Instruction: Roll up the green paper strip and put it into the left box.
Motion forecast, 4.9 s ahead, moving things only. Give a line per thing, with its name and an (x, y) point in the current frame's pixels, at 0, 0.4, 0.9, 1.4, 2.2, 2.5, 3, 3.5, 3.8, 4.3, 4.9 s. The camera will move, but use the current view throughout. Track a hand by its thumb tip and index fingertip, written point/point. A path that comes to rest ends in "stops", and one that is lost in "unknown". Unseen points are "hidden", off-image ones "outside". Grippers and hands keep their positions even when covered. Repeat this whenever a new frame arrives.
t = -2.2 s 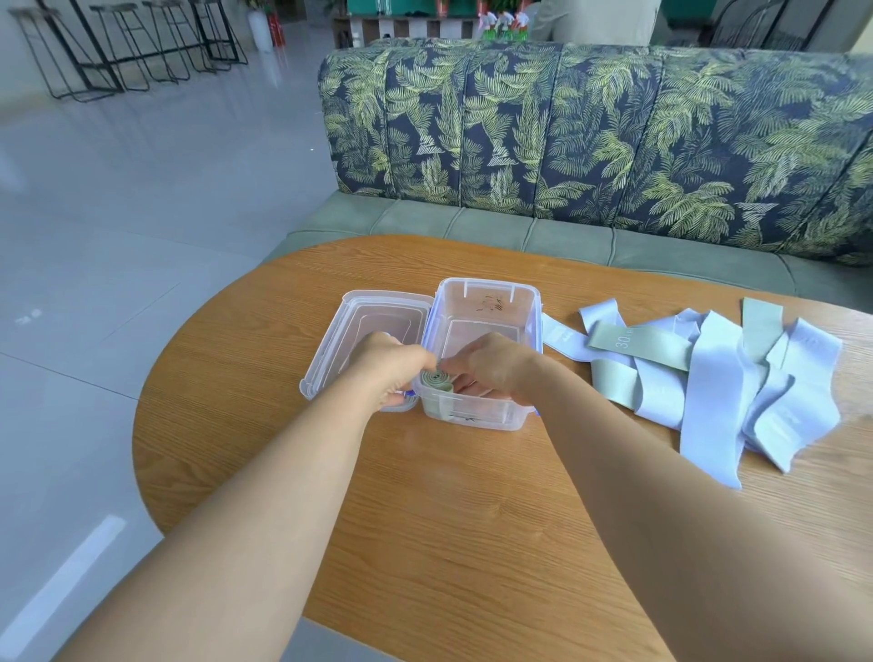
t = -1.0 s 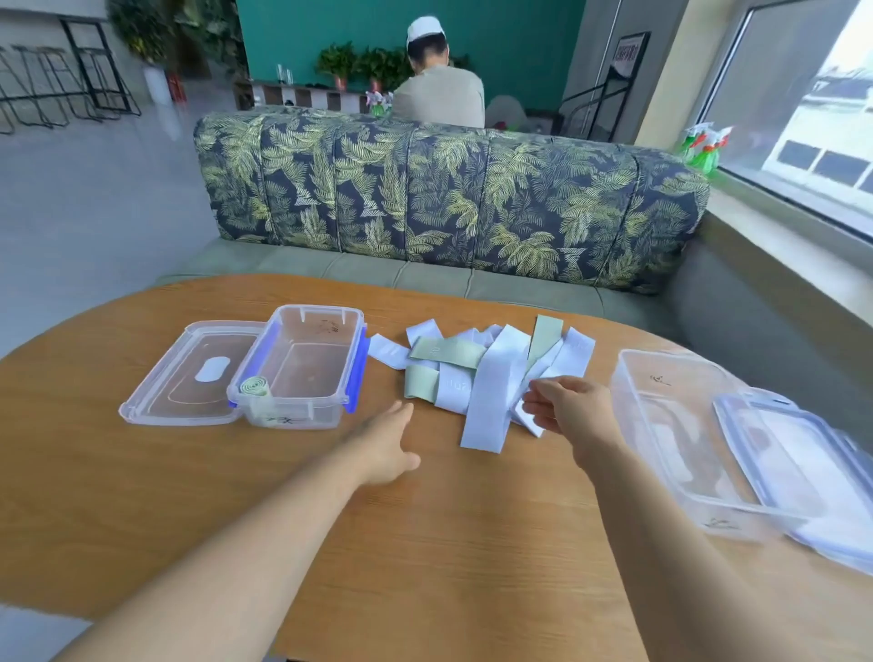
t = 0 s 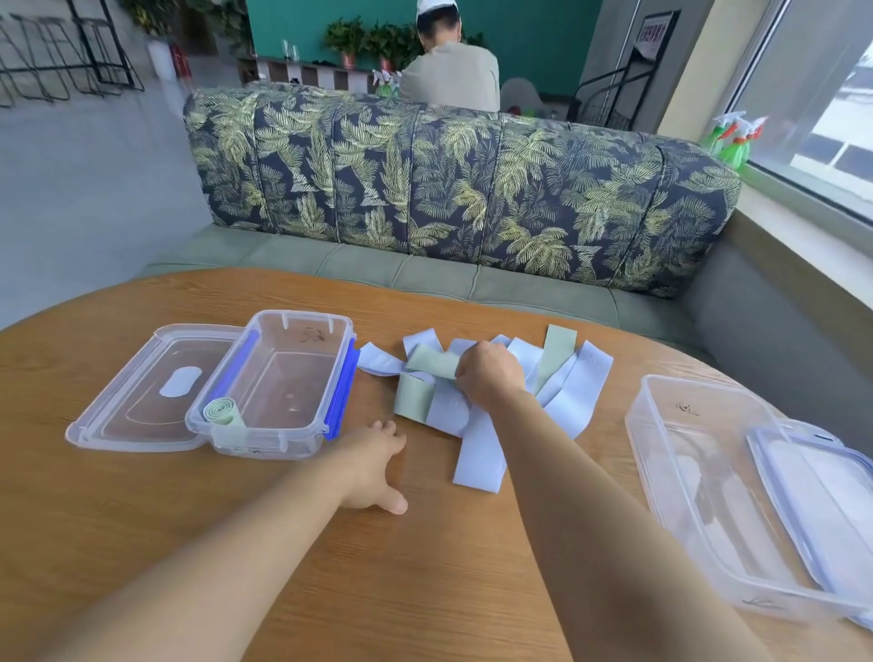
green paper strip: (443, 363) (468, 332) (502, 319) (520, 319) (528, 300) (547, 253) (515, 296) (514, 322) (457, 511) (423, 584) (428, 576)
light blue paper strip: (483, 437) (483, 437) (483, 437) (483, 437) (483, 437) (501, 390) (532, 399) (526, 422) stops
left hand: (406, 501)/(408, 423) (408, 500)/(403, 425) (493, 309)/(476, 306) (501, 336)/(496, 332) (514, 246)/(503, 227) (558, 176)/(534, 142) (531, 161)/(525, 139) (529, 139)/(525, 121) (497, 237)/(494, 242) (433, 420)/(440, 415) (394, 478)/(390, 453)
right hand: (475, 375)/(468, 377) (494, 314)/(496, 317) (519, 289)/(521, 286) (547, 294)/(546, 294) (563, 338)/(551, 312) (510, 423)/(505, 390) (557, 411)/(549, 402) (485, 352)/(487, 333) (443, 476)/(432, 481) (436, 556)/(439, 559) (474, 522)/(460, 538)

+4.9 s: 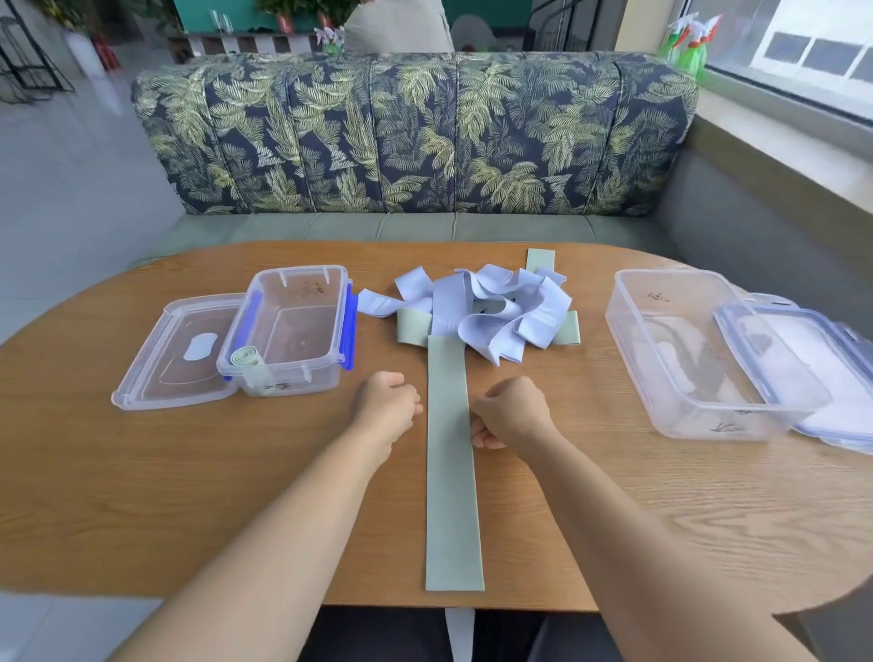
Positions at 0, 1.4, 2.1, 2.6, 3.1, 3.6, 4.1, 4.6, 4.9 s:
left hand: (409, 391)/(402, 376) (443, 548)/(447, 551) (454, 554)/(444, 569) (457, 555)/(454, 571) (460, 565)/(449, 570) (459, 567)/(449, 570) (459, 549)/(445, 567) (455, 548)/(450, 553) (458, 562)/(451, 555)
right hand: (483, 411)/(474, 429) (472, 587)/(470, 591) (476, 571)/(480, 570) (476, 573)/(495, 564) (472, 583)/(474, 573) (473, 571)/(474, 573) (468, 558)/(481, 563) (471, 562)/(489, 555) (474, 553)/(491, 553)

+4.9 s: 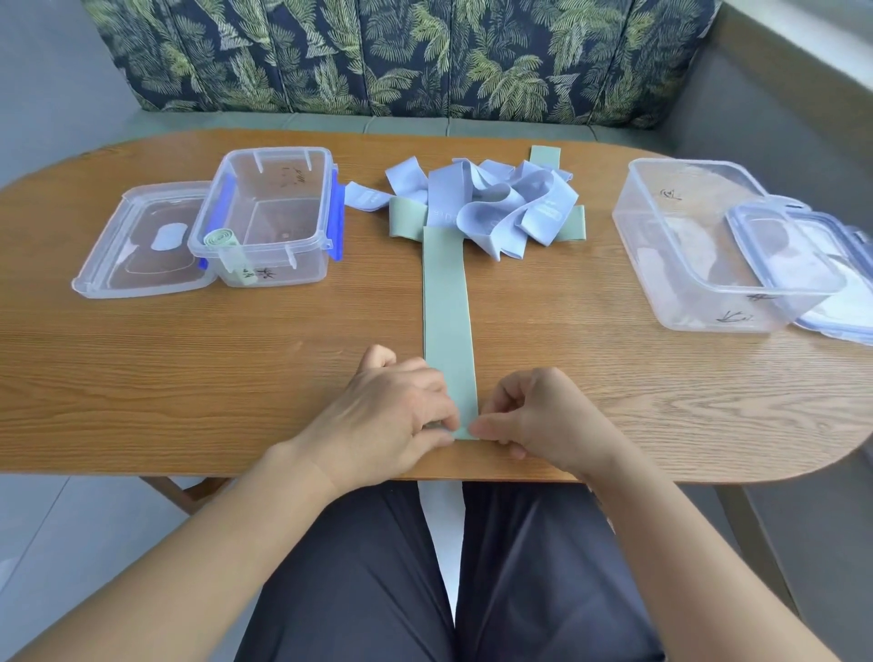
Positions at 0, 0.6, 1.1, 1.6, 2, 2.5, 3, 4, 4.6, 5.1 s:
left hand: (456, 438)/(449, 432) (458, 418)/(448, 423) (456, 407)/(450, 415) (453, 401)/(442, 410) (448, 405)/(446, 389) (452, 396)/(439, 397) (446, 395)/(434, 390) (443, 401)/(429, 391) (446, 384)/(446, 382) (419, 397)/(418, 381)
right hand: (472, 430)/(490, 430) (465, 418)/(463, 420) (467, 423)/(469, 417) (468, 413)/(466, 403) (468, 399)/(462, 403) (471, 395)/(471, 397) (471, 401)/(475, 411) (463, 399)/(469, 411) (465, 381)/(472, 386) (455, 386)/(457, 387)

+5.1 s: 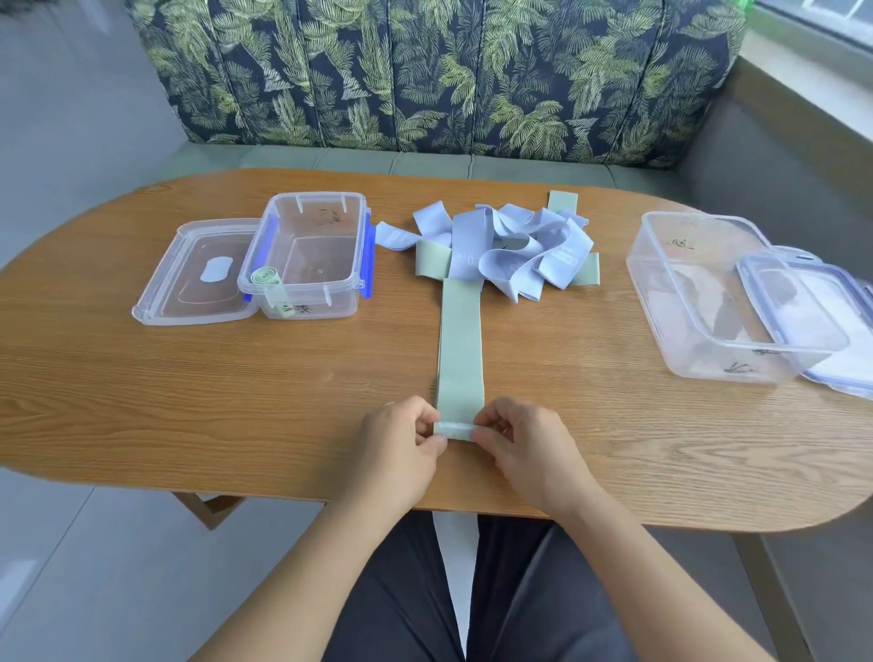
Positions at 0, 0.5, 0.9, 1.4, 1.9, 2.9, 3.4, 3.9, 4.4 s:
left hand: (439, 432)/(439, 416) (452, 440)/(451, 425) (468, 435)/(462, 435) (471, 425)/(458, 422) (466, 428)/(463, 393) (464, 412)/(471, 410) (453, 405)/(471, 412) (448, 403)/(475, 405) (450, 401)/(479, 388)
right hand: (473, 423)/(475, 424) (477, 427)/(479, 433) (479, 434)/(478, 446) (475, 428)/(469, 428) (480, 421)/(495, 398) (490, 394)/(478, 408) (483, 406)/(459, 403) (475, 403)/(458, 401) (485, 392)/(455, 397)

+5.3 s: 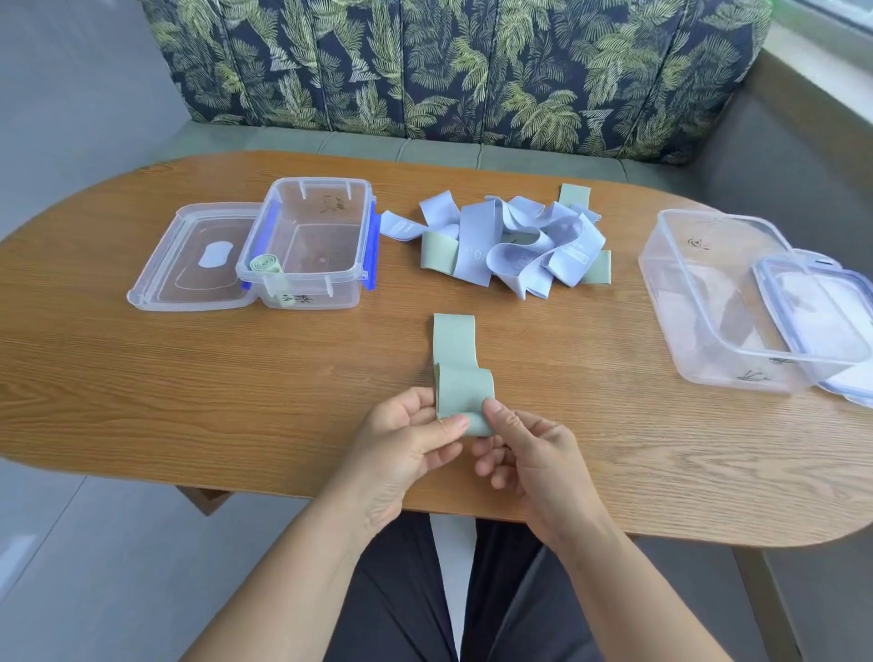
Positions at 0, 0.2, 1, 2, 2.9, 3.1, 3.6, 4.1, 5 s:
left hand: (467, 421)/(467, 401) (463, 420)/(463, 409) (455, 419)/(458, 399) (452, 379)/(464, 387) (456, 375)/(467, 390) (459, 365)/(471, 393) (475, 399)/(470, 373) (462, 373)/(458, 399) (474, 386)/(467, 392)
right hand: (484, 402)/(466, 424) (483, 401)/(470, 432) (472, 408)/(467, 432) (464, 415)/(450, 404) (478, 389)/(469, 396) (478, 396)/(466, 386) (480, 400)/(472, 407) (479, 405)/(466, 399) (484, 403)/(468, 388)

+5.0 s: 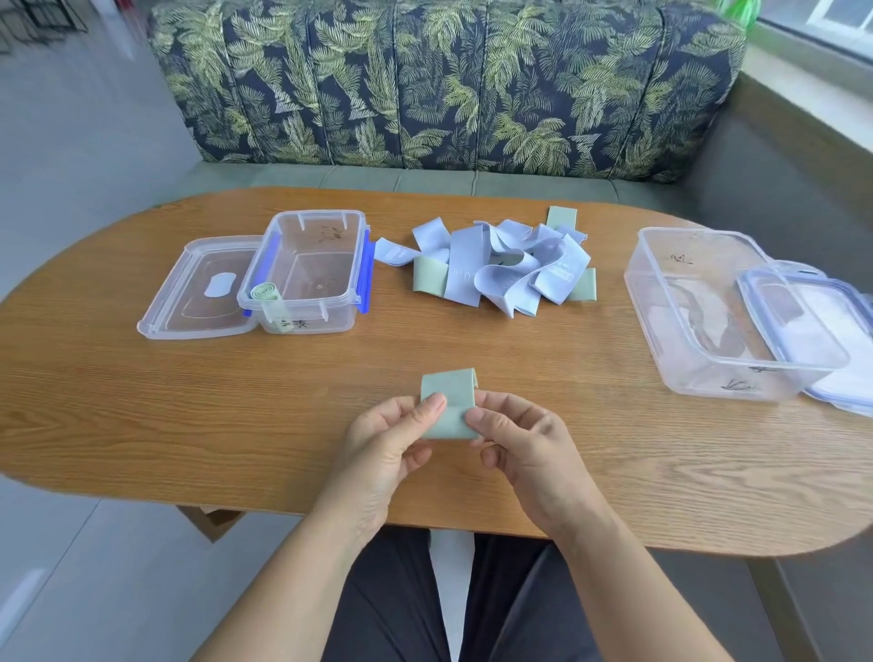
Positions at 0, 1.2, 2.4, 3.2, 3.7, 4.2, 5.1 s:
green paper strip: (449, 405) (449, 417) (452, 418) (436, 401) (437, 400) (350, 331) (283, 246)
left hand: (454, 400)/(451, 407) (449, 429)/(449, 394) (475, 435)/(458, 402) (457, 411)/(437, 388) (456, 408)/(438, 396) (359, 351)/(364, 312) (258, 255)/(254, 239)
right hand: (465, 416)/(452, 404) (471, 411)/(460, 417) (465, 409)/(462, 399) (432, 393)/(438, 399) (433, 392)/(436, 398) (344, 335)/(331, 342) (291, 229)/(280, 232)

